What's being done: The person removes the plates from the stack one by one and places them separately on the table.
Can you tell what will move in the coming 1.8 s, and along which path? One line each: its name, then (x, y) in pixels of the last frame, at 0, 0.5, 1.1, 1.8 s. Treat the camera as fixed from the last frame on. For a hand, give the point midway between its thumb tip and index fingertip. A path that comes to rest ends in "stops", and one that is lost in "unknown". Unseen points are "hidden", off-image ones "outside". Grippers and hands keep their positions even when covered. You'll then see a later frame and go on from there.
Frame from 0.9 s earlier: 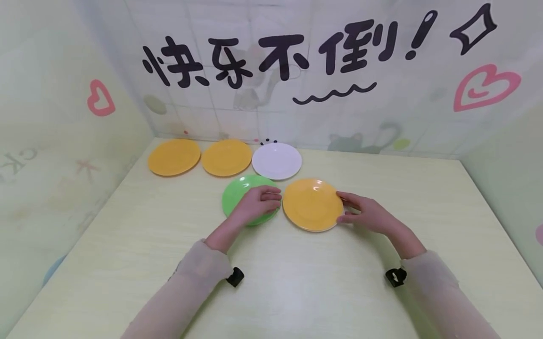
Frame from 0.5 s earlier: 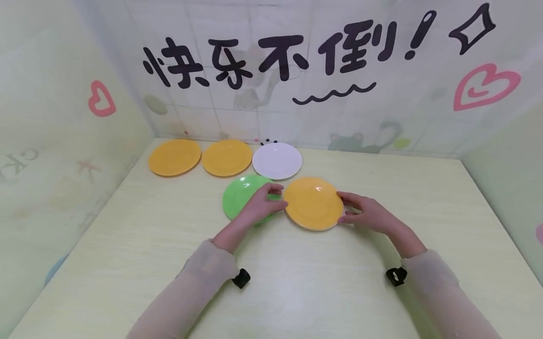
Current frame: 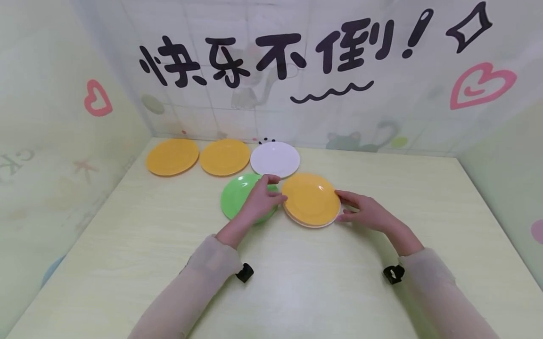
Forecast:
orange plate: (311, 199) (304, 196) (234, 179) (190, 193)
left hand: (276, 188) (274, 181) (201, 172) (157, 187)

